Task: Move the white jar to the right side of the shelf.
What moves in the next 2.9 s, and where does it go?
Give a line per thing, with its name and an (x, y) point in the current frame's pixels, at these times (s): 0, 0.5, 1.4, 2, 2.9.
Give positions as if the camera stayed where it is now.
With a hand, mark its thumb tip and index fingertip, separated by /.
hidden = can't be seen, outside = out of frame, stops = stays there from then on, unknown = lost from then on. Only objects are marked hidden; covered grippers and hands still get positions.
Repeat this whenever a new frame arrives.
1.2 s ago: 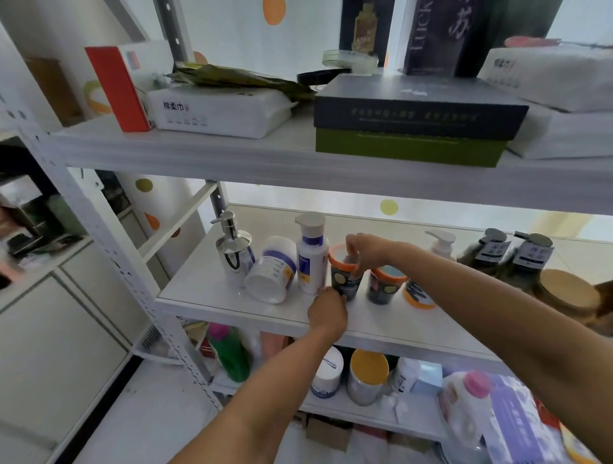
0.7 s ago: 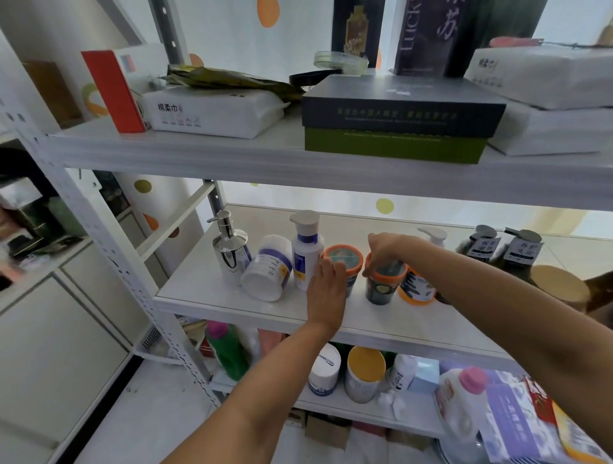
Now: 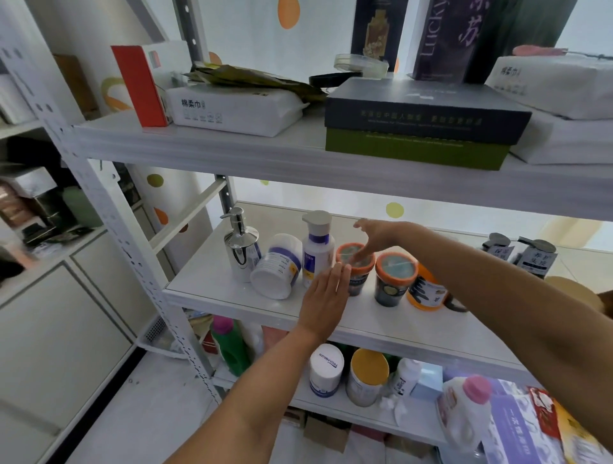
left hand: (344, 295)/(343, 265) (290, 269)/(251, 268) (256, 277)/(265, 279) (271, 279)/(273, 283) (264, 272)/(255, 273)
right hand: (348, 259)/(355, 224) (270, 215)/(292, 208) (269, 241)/(273, 228) (271, 244)/(270, 225) (264, 259)/(262, 234)

